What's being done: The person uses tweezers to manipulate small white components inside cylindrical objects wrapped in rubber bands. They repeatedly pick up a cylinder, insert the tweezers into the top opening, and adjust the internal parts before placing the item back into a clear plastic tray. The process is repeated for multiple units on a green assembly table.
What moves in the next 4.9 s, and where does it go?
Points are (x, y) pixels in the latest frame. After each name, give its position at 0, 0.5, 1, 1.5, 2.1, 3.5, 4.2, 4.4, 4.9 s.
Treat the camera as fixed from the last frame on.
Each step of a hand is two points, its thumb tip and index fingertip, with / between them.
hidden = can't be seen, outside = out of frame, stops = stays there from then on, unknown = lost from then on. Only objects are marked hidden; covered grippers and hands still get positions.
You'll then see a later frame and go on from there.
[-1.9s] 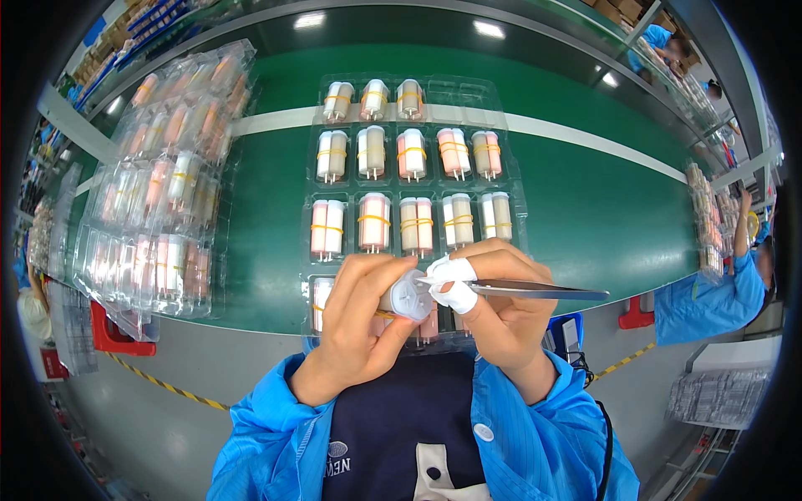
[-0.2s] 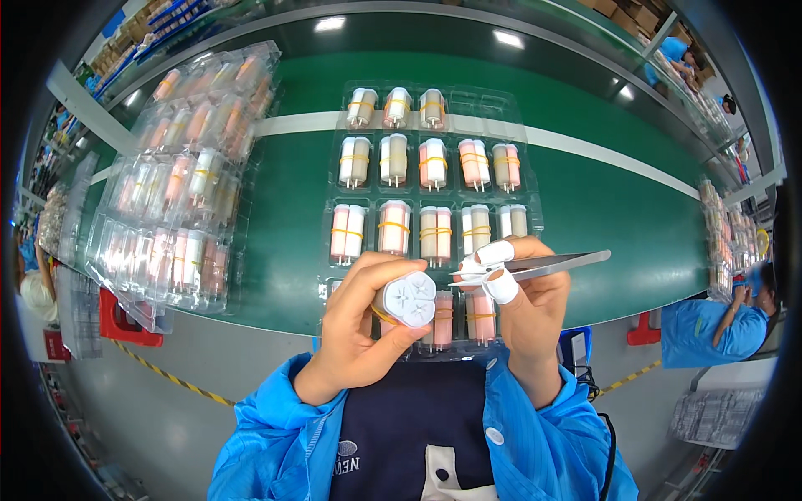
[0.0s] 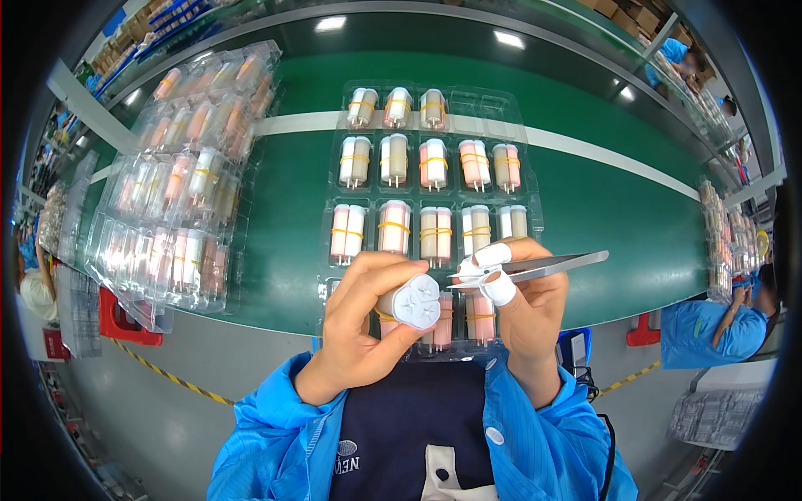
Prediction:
metal tweezers: (531, 269) (605, 248) (594, 249) (590, 251) (588, 252) (581, 249) (581, 248) (575, 245) (576, 255)
pink and white rubber-banded cylinder bundle: (410, 302) (402, 285) (432, 256) (452, 260) (437, 278) (470, 109) stops
left hand: (422, 320)/(417, 270) (421, 311)/(422, 262) (442, 275)/(454, 221) (457, 263)/(455, 211) (432, 243)/(457, 211) (355, 71)/(351, 52) (133, 140)/(127, 135) (159, 108)/(149, 109) (177, 88)/(165, 94)
right hand: (485, 282)/(486, 257) (581, 239)/(576, 225) (573, 239)/(570, 232) (570, 244)/(567, 234) (567, 243)/(565, 234) (557, 244)/(558, 236) (557, 241)/(562, 232) (550, 239)/(554, 233) (553, 251)/(559, 245)

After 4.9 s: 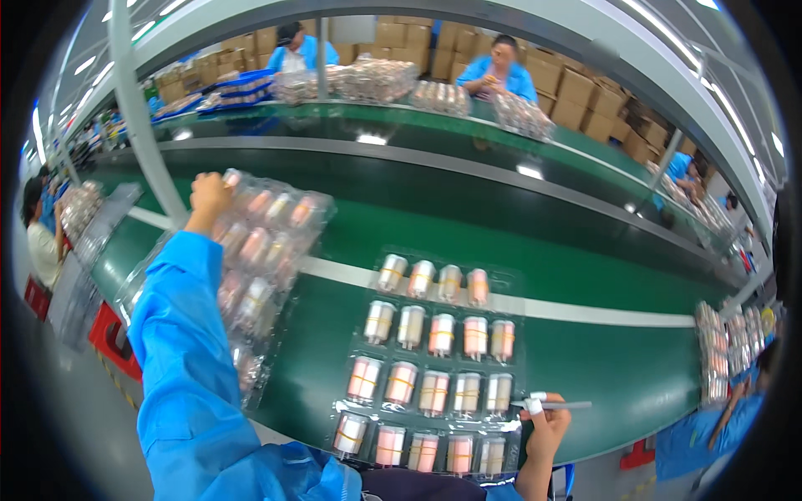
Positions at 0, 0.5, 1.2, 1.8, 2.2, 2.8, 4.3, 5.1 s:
metal tweezers: (553, 405) (547, 405) (541, 470) (520, 464) (518, 465) (519, 463) (516, 452) (513, 463)
pink, white and beige rubber-banded cylinder bundle: (229, 182) (239, 142) (456, 458) (448, 457) (446, 459) (446, 460) (440, 455) (436, 461)
left hand: (229, 186)/(217, 185) (210, 142)/(241, 143) (458, 477)/(468, 437) (449, 475)/(459, 437) (449, 476)/(458, 439) (447, 477)/(458, 441) (445, 473)/(452, 437) (436, 481)/(449, 444)
right hand: (532, 402)/(538, 397) (534, 401)/(536, 395) (504, 479)/(524, 458) (482, 467)/(491, 449) (481, 467)/(488, 450) (482, 466)/(491, 451) (482, 456)/(487, 443) (473, 468)/(482, 451)

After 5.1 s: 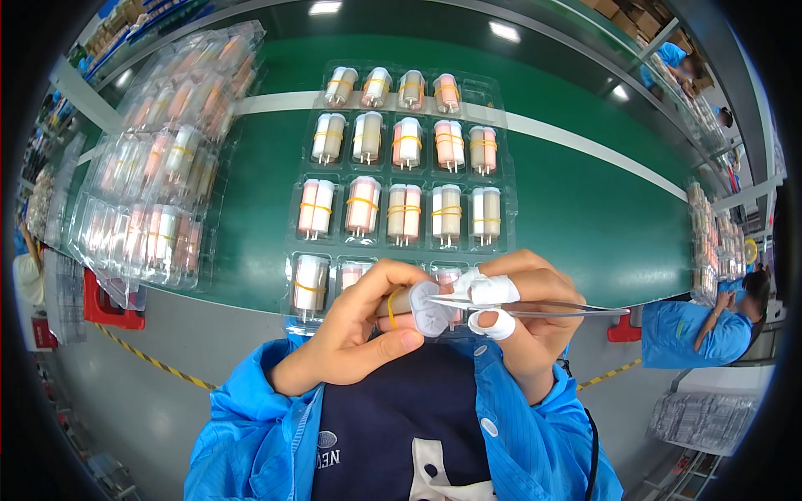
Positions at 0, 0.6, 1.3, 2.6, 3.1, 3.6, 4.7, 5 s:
metal tweezers: (526, 307) (520, 303) (517, 305) (513, 308) (510, 302) (509, 305) (511, 313) (506, 314)
pink, white and beige rubber-banded cylinder bundle: (416, 308) (415, 314) (413, 324) (407, 297) (405, 301) (405, 304) (397, 309) (394, 308)
left hand: (421, 340)/(432, 282) (403, 338)/(431, 292) (403, 348)/(432, 305) (413, 324)/(410, 262) (411, 326)/(408, 269) (409, 323)/(407, 272) (403, 312)/(394, 283) (399, 304)/(390, 281)
right hand: (470, 316)/(479, 287) (461, 317)/(464, 282) (465, 321)/(464, 299) (459, 312)/(467, 281) (453, 305)/(462, 274) (458, 304)/(462, 279) (461, 315)/(468, 287) (452, 318)/(460, 291)

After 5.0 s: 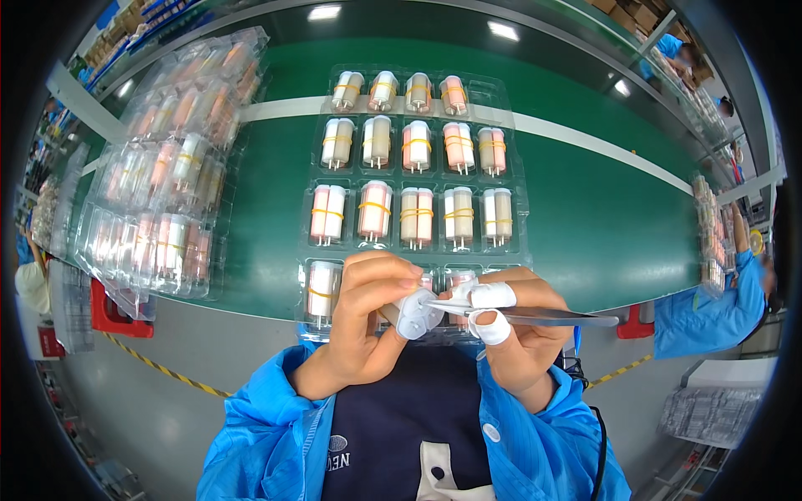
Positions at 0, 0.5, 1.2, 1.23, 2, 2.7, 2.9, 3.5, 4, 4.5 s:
metal tweezers: (524, 314) (524, 308) (494, 357) (494, 358) (513, 309) (511, 312) (514, 306) (525, 305) (521, 290) (507, 306)
pink, white and beige rubber-banded cylinder bundle: (411, 312) (409, 309) (402, 308) (402, 308) (409, 302) (408, 302) (409, 302) (403, 285) (402, 287) (409, 295)
left hand: (415, 308)/(407, 285) (414, 306)/(404, 281) (409, 303)/(401, 280) (409, 303)/(401, 281) (422, 320)/(411, 271) (422, 320)/(414, 272) (419, 314)/(413, 271) (416, 313)/(403, 256) (416, 316)/(405, 259) (416, 306)/(406, 268)
right hand: (470, 320)/(477, 293) (473, 312)/(479, 290) (427, 348)/(447, 326) (426, 349)/(447, 327) (459, 310)/(468, 284) (457, 307)/(462, 286) (457, 304)/(460, 282) (469, 306)/(478, 275) (471, 298)/(480, 265) (453, 306)/(460, 277)

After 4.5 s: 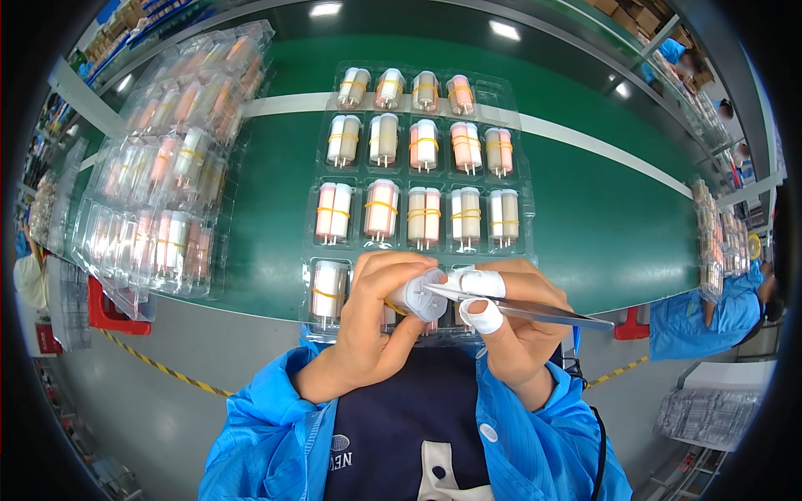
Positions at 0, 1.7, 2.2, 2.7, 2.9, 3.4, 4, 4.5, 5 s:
metal tweezers: (519, 308) (511, 305) (529, 291) (529, 297) (528, 296) (527, 299) (526, 302) (515, 310) (508, 332)
pink, white and beige rubber-banded cylinder bundle: (417, 296) (418, 294) (418, 296) (416, 300) (416, 300) (413, 304) (412, 303) (410, 300) (399, 298)
left hand: (424, 307)/(416, 269) (414, 311)/(423, 270) (419, 313)/(422, 272) (432, 320)/(421, 275) (430, 315)/(418, 275) (428, 319)/(416, 280) (426, 317)/(414, 279) (416, 309)/(412, 274) (420, 315)/(400, 274)
right hand: (465, 307)/(472, 279) (462, 301)/(462, 283) (479, 295)/(482, 273) stops

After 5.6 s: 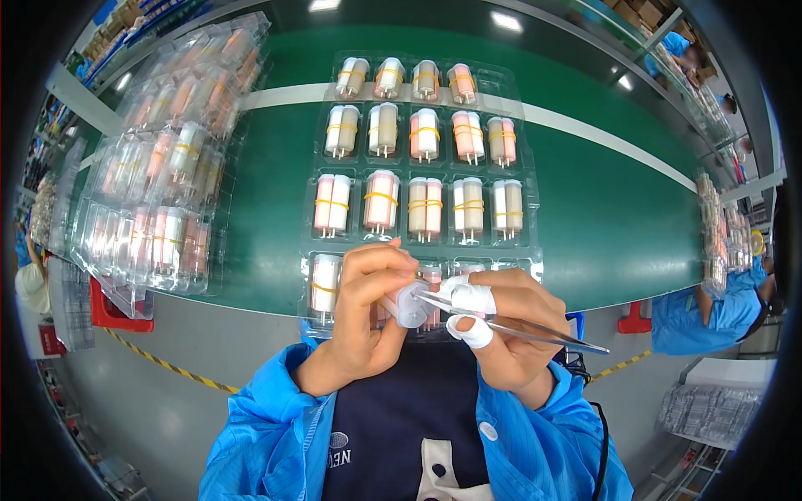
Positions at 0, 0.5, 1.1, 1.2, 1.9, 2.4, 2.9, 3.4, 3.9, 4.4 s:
metal tweezers: (514, 324) (517, 313) (515, 300) (516, 299) (515, 295) (510, 291) (525, 300) (528, 307) (529, 306) (527, 299)
pink, white and beige rubber-banded cylinder bundle: (405, 303) (409, 300) (409, 294) (408, 293) (409, 292) (409, 285) (407, 278) (413, 287) (415, 287) (420, 291)
left hand: (417, 301)/(409, 274) (400, 302)/(408, 274) (412, 295)/(408, 269) (410, 296)/(407, 267) (402, 296)/(411, 268) (402, 293)/(406, 258) (418, 307)/(413, 241) (408, 299)/(429, 242) (410, 298)/(434, 244) (431, 316)/(423, 256)
right hand: (449, 320)/(461, 294) (459, 307)/(466, 283) (461, 298)/(463, 276) (460, 296)/(462, 277) (464, 295)/(466, 273) (459, 287)/(458, 268) (476, 300)/(483, 273) (476, 308)/(483, 277) (479, 309)/(486, 277) (478, 302)/(484, 272)

